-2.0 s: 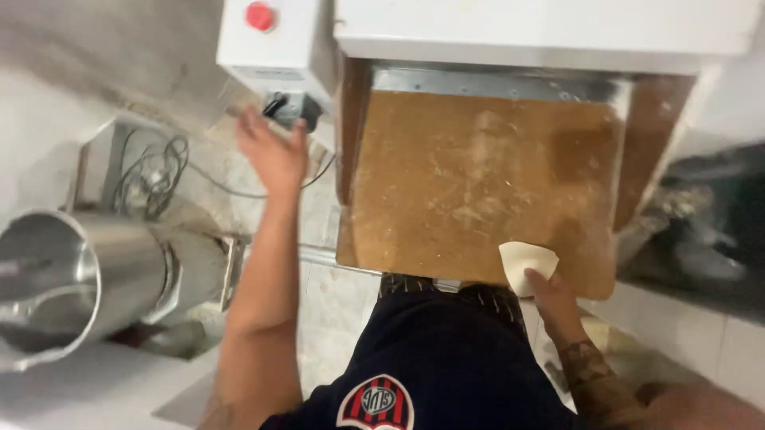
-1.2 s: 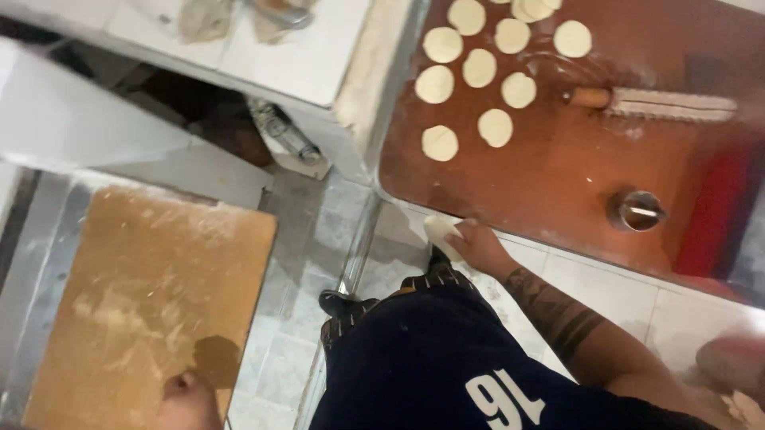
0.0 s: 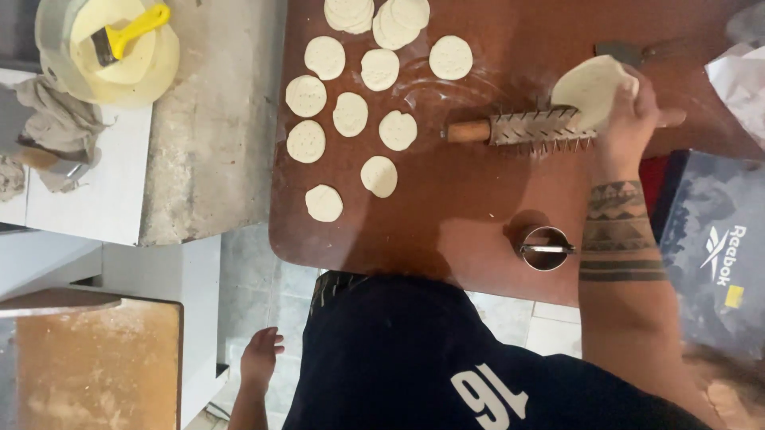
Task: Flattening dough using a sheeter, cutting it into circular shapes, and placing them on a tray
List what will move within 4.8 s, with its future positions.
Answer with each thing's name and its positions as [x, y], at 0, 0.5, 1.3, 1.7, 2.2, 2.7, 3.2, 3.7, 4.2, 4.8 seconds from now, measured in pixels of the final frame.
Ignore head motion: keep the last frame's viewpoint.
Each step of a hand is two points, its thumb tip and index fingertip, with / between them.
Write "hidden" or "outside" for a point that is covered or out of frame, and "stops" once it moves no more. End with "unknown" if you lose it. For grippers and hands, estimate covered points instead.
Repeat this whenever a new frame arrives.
flattened dough piece cut into a disc: [591, 91] [618, 79] [609, 102] [473, 221] [441, 239] stops
metal ring cutter: [545, 248] [545, 248] [545, 248] [545, 248] [543, 246] [517, 256] [439, 241] [434, 241] [438, 235] [540, 243]
left hand: [270, 334]/[278, 333] [281, 338]/[288, 335] [284, 339]/[292, 335] [295, 323]/[300, 322] [292, 333]/[296, 330] [288, 336]/[295, 332] [287, 338]/[294, 335] [284, 316]/[292, 314] [368, 244]/[371, 243] [440, 268]/[430, 261]
right hand: [602, 89]/[600, 76] [617, 94]/[613, 75] [609, 112]/[632, 101] [493, 212]/[491, 192] [531, 252]/[545, 246] [515, 268]/[512, 259] [439, 258]/[436, 246] [404, 251]/[431, 256] [414, 248]/[437, 250] [509, 246]/[534, 249]

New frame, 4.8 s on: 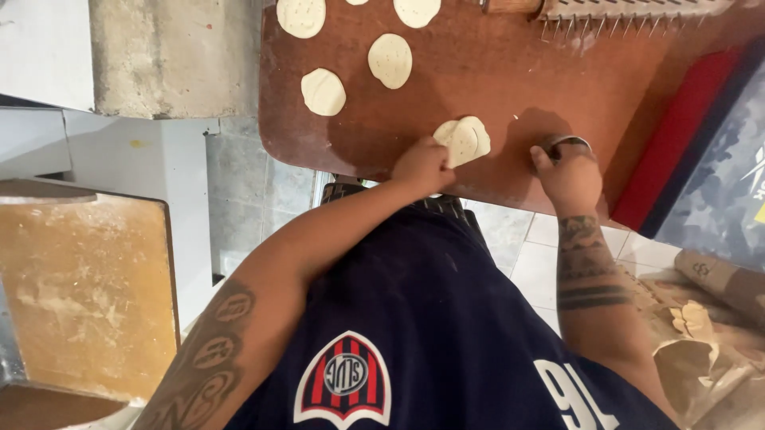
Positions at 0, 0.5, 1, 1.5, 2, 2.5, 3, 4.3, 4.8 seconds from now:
flattened dough piece cut into a disc: [464, 141] [464, 141] [464, 141] [464, 141] [445, 135] outside stops
dough trimming scrap: [445, 136] [408, 134] [391, 151] [17, 68] outside [12, 58] [12, 58] hidden hidden
left hand: [455, 173]/[443, 166] [421, 131]/[416, 130] [380, 140]/[380, 121] [11, 55]/outside [34, 50]/outside [28, 55]/outside [446, 71]/[457, 17] unknown
right hand: [533, 153]/[560, 158] [470, 164]/[484, 152] [401, 170]/[402, 152] [455, 143]/[476, 135] [446, 124]/[463, 120] [438, 60]/[445, 53] [549, 194]/[549, 187] [537, 161]/[558, 136] [521, 159]/[544, 132]

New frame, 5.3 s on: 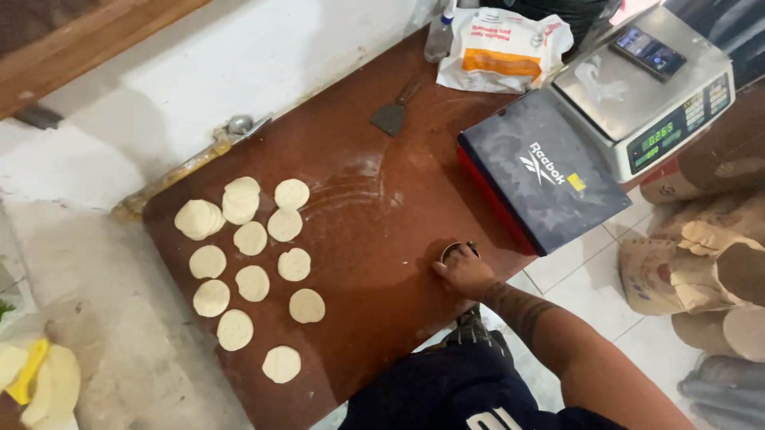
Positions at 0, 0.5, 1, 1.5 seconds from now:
metal ring cutter: [457, 256] [534, 253] [557, 193] hidden
Reebok shoebox lid: [544, 170] [533, 176] [581, 147] [550, 158]
right hand: [444, 284]/[436, 263] [515, 278]/[511, 262] [536, 208]/[539, 201] [564, 232]/[559, 219]

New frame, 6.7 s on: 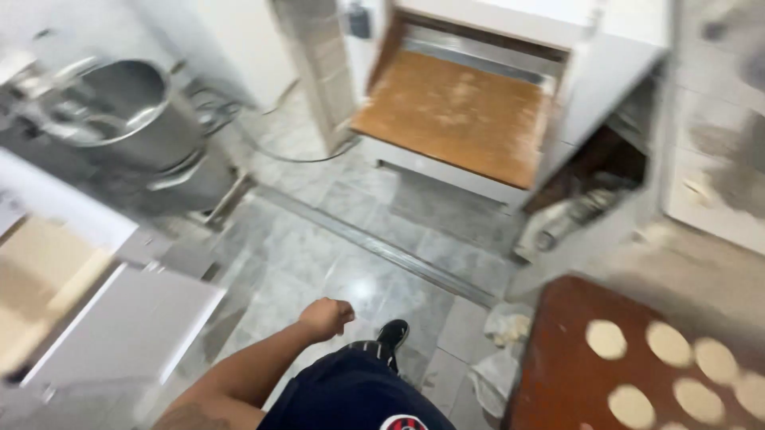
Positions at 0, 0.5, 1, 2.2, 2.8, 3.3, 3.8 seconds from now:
left hand: [343, 315]/[341, 315] [226, 353]/[230, 366] [196, 248]/[204, 258] outside outside outside outside

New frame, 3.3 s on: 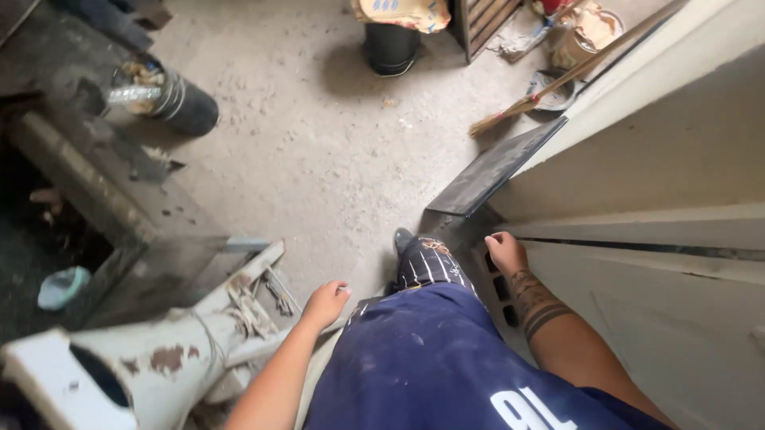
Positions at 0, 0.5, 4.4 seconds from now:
left hand: [347, 292]/[345, 287] [265, 221]/[261, 224] outside
right hand: [485, 237]/[492, 237] [489, 180]/[500, 189] unknown

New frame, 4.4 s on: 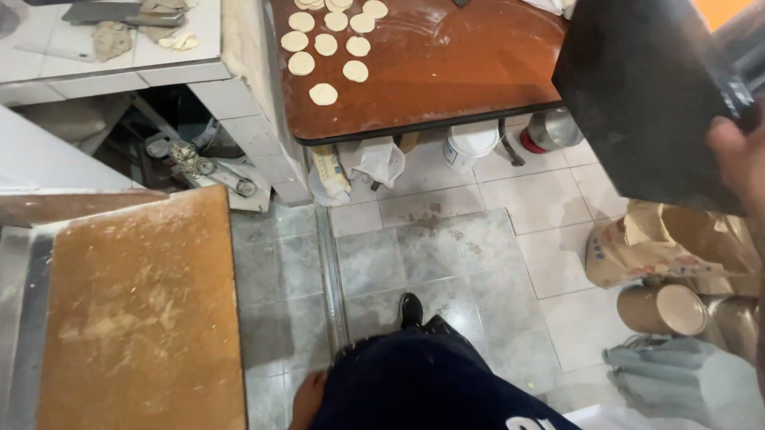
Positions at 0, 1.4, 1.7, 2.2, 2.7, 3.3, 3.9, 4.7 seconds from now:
notched dough disc: [357, 47] [357, 47] [357, 47] [356, 50] [396, 44] [397, 35] stops
round dough disc: [355, 70] [355, 70] [355, 70] [356, 69] [358, 74] [379, 63] [421, 44] [425, 42]
left hand: [324, 374]/[326, 374] [394, 130]/[390, 134] [382, 130]/[379, 140] [355, 65]/[343, 64] [356, 67]/[348, 71] [372, 53]/[368, 56] [397, 68]/[396, 72] [326, 47]/[320, 51]

